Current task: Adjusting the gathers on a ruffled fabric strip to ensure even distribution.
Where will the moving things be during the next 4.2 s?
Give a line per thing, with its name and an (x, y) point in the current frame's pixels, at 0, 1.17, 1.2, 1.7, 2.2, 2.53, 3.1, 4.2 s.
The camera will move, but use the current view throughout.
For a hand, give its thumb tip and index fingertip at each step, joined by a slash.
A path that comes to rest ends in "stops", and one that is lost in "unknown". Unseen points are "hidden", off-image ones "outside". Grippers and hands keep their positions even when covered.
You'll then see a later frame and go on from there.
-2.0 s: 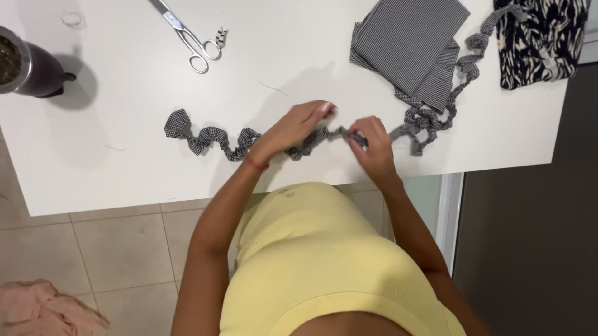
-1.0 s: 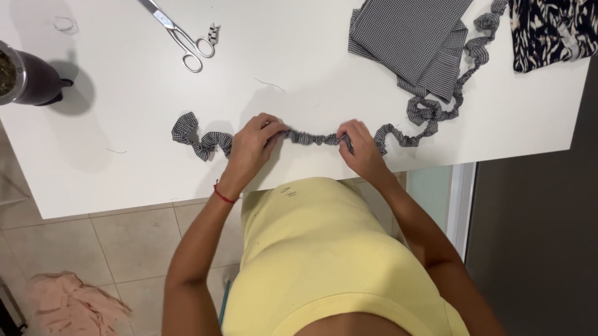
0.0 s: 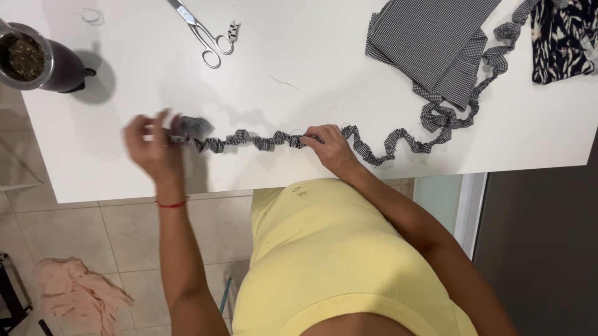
left hand: (173, 111)/(167, 111) (252, 138)/(255, 125) (251, 136)/(254, 125) (233, 119)/(242, 68) (245, 185)/(240, 182) (288, 151)/(285, 112) (211, 184)/(216, 178) (291, 146)/(289, 137)

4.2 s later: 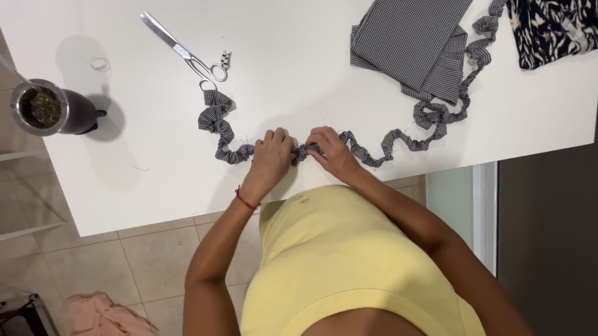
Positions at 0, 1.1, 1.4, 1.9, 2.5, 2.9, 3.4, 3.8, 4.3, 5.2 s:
ruffled black-and-white gingham fabric strip: (348, 138) (335, 148) (354, 151) (453, 170) (515, 163) (525, 160) (504, 170) (492, 164) (488, 172) (518, 144)
left hand: (290, 157)/(287, 149) (298, 158)/(311, 153) (307, 167)/(318, 170) (401, 164)/(401, 172) (478, 166)/(480, 155) (499, 171)/(511, 157) (473, 186)/(487, 171) (448, 189)/(458, 184) (431, 179)/(438, 206) (459, 167)/(468, 159)
right hand: (307, 150)/(307, 142) (320, 153)/(320, 149) (335, 158)/(335, 152) (417, 173)/(418, 167) (492, 141)/(492, 135) (498, 139)/(497, 133) (508, 149)/(503, 139) (494, 139)/(493, 132) (510, 146)/(503, 138) (555, 117)/(541, 113)

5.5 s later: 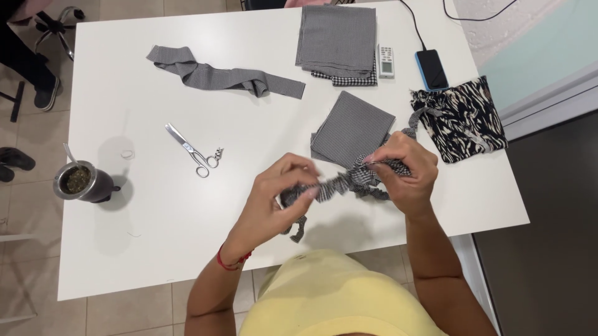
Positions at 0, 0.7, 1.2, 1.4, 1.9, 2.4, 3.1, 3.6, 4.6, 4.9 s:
ruffled black-and-white gingham fabric strip: (359, 177) (350, 177) (341, 189) (338, 190) (330, 198) (329, 199) (318, 199) (299, 201) (305, 212) (312, 225)
left hand: (318, 191)/(323, 189) (327, 186)/(331, 183) (329, 191)/(332, 188) (329, 200)/(333, 191) (301, 186)/(302, 197) (300, 183)/(305, 192) (304, 190)/(307, 192) (297, 190)/(300, 183) (291, 183)/(309, 209) (322, 225)/(313, 258)
right hand: (367, 158)/(369, 161) (355, 162)/(356, 161) (340, 176)/(340, 173) (341, 177)/(340, 173) (334, 191)/(326, 189) (332, 176)/(316, 187) (322, 203)/(309, 193) (303, 200)/(305, 202) (315, 215)/(311, 218) (327, 223)/(318, 227)

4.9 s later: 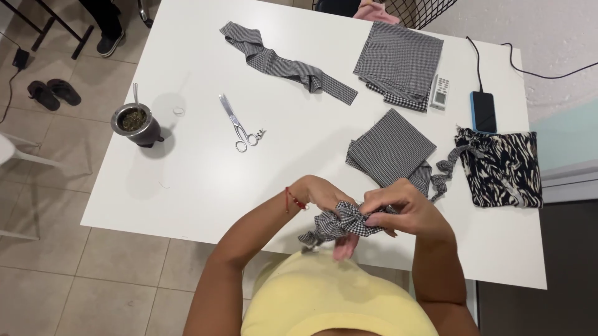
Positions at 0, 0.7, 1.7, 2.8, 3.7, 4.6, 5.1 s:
ruffled black-and-white gingham fabric strip: (349, 217) (371, 194) (363, 199) (391, 170) (337, 190) (371, 197) (372, 194)
left hand: (360, 220)/(339, 250) (330, 162)/(334, 169) (350, 190)/(362, 183) (309, 165)/(319, 161) (310, 158)/(332, 158) (363, 211)/(363, 212) (348, 204)/(352, 200)
right hand: (366, 220)/(356, 220) (379, 190)/(374, 192) (372, 193)/(368, 192) (411, 159)/(405, 166) (344, 192)/(340, 192) (378, 202)/(374, 203) (381, 190)/(378, 193)

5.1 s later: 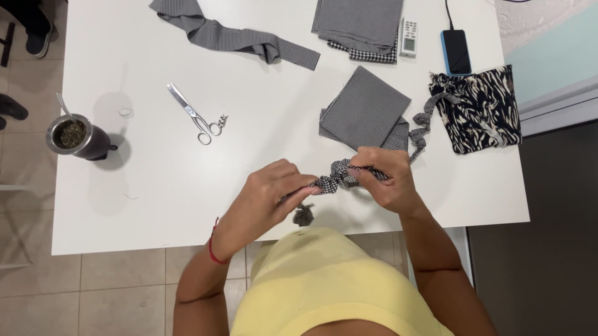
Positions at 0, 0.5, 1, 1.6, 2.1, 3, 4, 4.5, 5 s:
ruffled black-and-white gingham fabric strip: (340, 174) (340, 174) (331, 174) (328, 185) (324, 188) (341, 219) (330, 153) (325, 156) (317, 159)
left hand: (316, 190)/(319, 184) (328, 183)/(331, 178) (325, 181)/(327, 181) (313, 186)/(325, 190) (307, 198)/(313, 179) (317, 236)/(318, 265) (256, 151)/(326, 189) (216, 162)/(267, 208) (303, 168)/(295, 127)
right hand: (350, 167)/(347, 170) (345, 165)/(343, 168) (338, 170)/(335, 170) (341, 184)/(316, 192) (337, 198)/(316, 199) (348, 214)/(340, 221) (340, 161)/(334, 157) (343, 147)/(332, 151) (327, 157)/(321, 162)

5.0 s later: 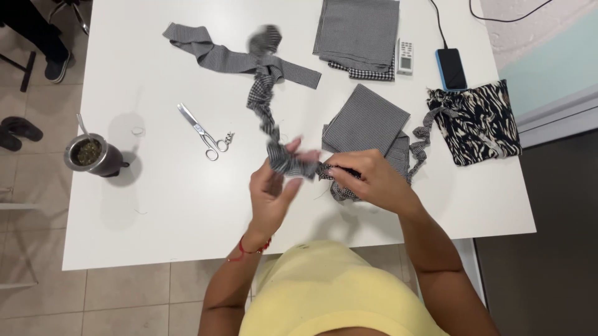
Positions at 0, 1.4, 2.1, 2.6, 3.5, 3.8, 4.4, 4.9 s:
ruffled black-and-white gingham fabric strip: (320, 170) (339, 190) (330, 175) (329, 191) (326, 192) (319, 182) (304, 173) (314, 177)
left hand: (307, 178)/(298, 140) (328, 182)/(334, 204) (327, 187)/(327, 176) (326, 186)/(319, 183) (310, 186)/(308, 184) (300, 174)/(299, 174) (274, 166)/(276, 171) (293, 195)/(284, 180)
right hand: (330, 169)/(323, 173) (346, 183)/(353, 189) (331, 169)/(338, 180) (329, 174)/(333, 186) (326, 179)/(321, 177) (329, 175)/(321, 173) (312, 177)/(305, 161) (318, 169)/(318, 166)

